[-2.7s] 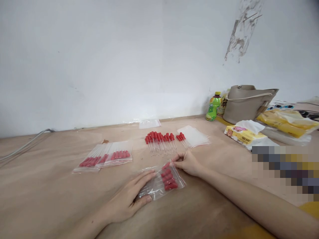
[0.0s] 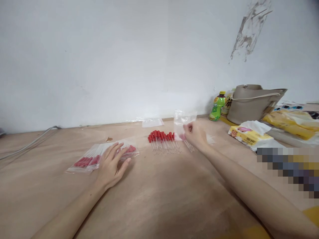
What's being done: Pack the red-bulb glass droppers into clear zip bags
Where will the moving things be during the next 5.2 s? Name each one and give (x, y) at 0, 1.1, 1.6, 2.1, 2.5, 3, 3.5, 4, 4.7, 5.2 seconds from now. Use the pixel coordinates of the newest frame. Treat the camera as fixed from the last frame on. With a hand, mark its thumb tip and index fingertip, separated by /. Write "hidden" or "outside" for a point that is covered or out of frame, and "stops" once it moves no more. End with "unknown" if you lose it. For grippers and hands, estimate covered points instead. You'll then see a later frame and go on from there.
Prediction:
clear zip bag: (184, 125) (150, 177) (154, 178) (158, 175) (158, 175) (157, 176) (161, 172) (163, 175) stops
red-bulb glass dropper: hidden (188, 139) (183, 149) (175, 163) (167, 174) (160, 177) (165, 176) (165, 183) stops
red-bulb glass dropper: hidden hidden hidden (187, 141) (187, 141) (187, 141) (187, 141) (187, 141) (188, 136) (177, 163)
left hand: (129, 158)/(130, 149) (157, 189)/(163, 174) (151, 188)/(157, 171) (157, 187)/(160, 167) (157, 187)/(161, 168) (155, 187)/(159, 165) (150, 189)/(158, 177) (149, 189)/(158, 184) (149, 191)/(158, 180) (149, 190)/(157, 173)
right hand: (185, 126)/(186, 130) (186, 136)/(189, 140) (182, 143)/(186, 137) (182, 153)/(183, 154) (176, 174)/(175, 173) (172, 178)/(171, 174) (175, 165)/(177, 172) (181, 148)/(183, 151) (188, 135)/(189, 126) (185, 155)/(187, 152)

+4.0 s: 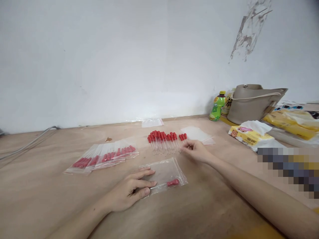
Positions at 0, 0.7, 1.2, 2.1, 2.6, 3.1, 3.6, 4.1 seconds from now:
red-bulb glass dropper: (186, 140) (188, 136) (177, 163) (165, 178) stops
red-bulb glass dropper: hidden (185, 141) (185, 141) (185, 141) (185, 141) (186, 140) (175, 162) (163, 174)
left hand: (148, 190)/(158, 185) (149, 192)/(158, 181) (149, 191)/(157, 173) (149, 191)/(157, 171) (149, 191)/(158, 179) (149, 192)/(158, 177) (149, 191)/(156, 170) (150, 190)/(157, 170)
right hand: (181, 149)/(182, 151) (188, 136)/(189, 126) (185, 155)/(187, 153) (177, 174)/(175, 173) (186, 139)/(187, 135) (186, 137)/(184, 129) (181, 159)/(183, 156) (174, 166)/(172, 168)

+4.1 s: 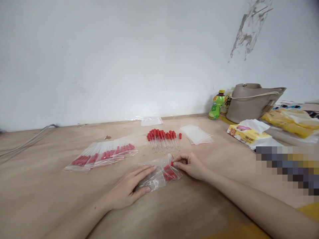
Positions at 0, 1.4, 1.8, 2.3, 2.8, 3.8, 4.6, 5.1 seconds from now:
red-bulb glass dropper: (180, 140) (180, 140) (180, 140) (187, 148) (169, 166) (159, 171) stops
red-bulb glass dropper: hidden hidden hidden hidden hidden (177, 139) (186, 148) (182, 155)
left hand: (149, 187)/(156, 168) (147, 187)/(157, 173) (147, 188)/(157, 173) (148, 188)/(157, 173) (149, 188)/(156, 168) (147, 188)/(149, 179) (148, 189)/(155, 172) (147, 189)/(156, 172)
right hand: (173, 164)/(171, 166) (175, 162)/(177, 161) (178, 137)/(180, 131) (188, 139)/(189, 135) (178, 164)/(179, 162) (178, 137)/(179, 135) (186, 143)/(190, 137) (184, 150)/(190, 147)

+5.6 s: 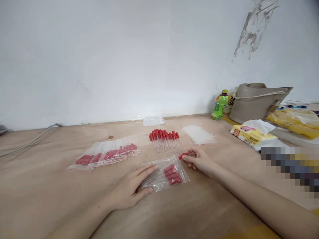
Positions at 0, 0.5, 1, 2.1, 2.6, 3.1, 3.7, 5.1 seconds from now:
clear zip bag: (164, 173) (162, 173) (162, 173) (157, 179) (125, 148) (111, 151) stops
red-bulb glass dropper: (175, 161) (165, 165) (160, 168) hidden hidden hidden hidden hidden
clear zip bag: hidden hidden hidden hidden (197, 133) (196, 134) (159, 163) (153, 194)
right hand: (181, 157)/(185, 156) (174, 160)/(175, 158) (170, 161)/(171, 164) (166, 168)/(170, 172) (191, 136)/(192, 138) (196, 139)/(199, 141) (171, 169)/(172, 171) (183, 134)/(186, 127)

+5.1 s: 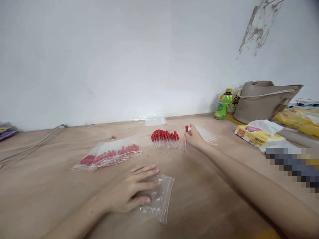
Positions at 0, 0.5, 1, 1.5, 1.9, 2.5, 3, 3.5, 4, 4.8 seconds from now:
clear zip bag: (154, 196) (155, 177) (157, 174) (156, 175) (159, 175) (161, 174) (160, 174) (162, 175) stops
red-bulb glass dropper: (186, 137) (180, 157) (168, 169) (162, 176) (160, 180) (165, 179) (162, 179) (162, 181) stops
left hand: (151, 200)/(161, 183) (157, 186)/(159, 168) (160, 181)/(159, 164) (150, 188)/(155, 167) (153, 190)/(158, 170) (152, 194)/(159, 176) (153, 195)/(160, 176) (153, 196)/(161, 177) (153, 195)/(161, 178) (151, 189)/(161, 180)
right hand: (185, 134)/(188, 127) (181, 153)/(186, 145) (177, 167)/(177, 164) (173, 175)/(174, 173) (172, 179)/(172, 176) (179, 182)/(179, 178) (175, 175)/(173, 176) (176, 180)/(174, 175) (176, 167)/(176, 172) (180, 139)/(182, 137)

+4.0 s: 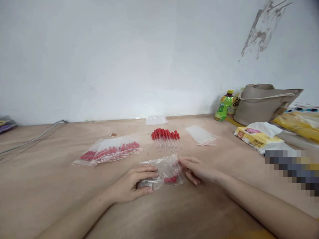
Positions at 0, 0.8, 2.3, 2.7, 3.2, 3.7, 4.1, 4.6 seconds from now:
red-bulb glass dropper: hidden (179, 140) (173, 167) (165, 173) (162, 176) stops
red-bulb glass dropper: hidden hidden hidden hidden (179, 141) (179, 140) (188, 147) (174, 163)
left hand: (152, 192)/(161, 175) (151, 186)/(161, 178) (151, 188)/(160, 169) (152, 188)/(161, 169) (152, 188)/(160, 172) (151, 189)/(161, 174) (152, 189)/(161, 174) (152, 189)/(160, 168)
right hand: (177, 165)/(176, 170) (180, 138)/(182, 137) (182, 166)/(181, 165) (178, 171)/(177, 171) (181, 148)/(180, 148) (175, 137)/(177, 137) (188, 140)/(188, 139) (183, 159)/(184, 157)

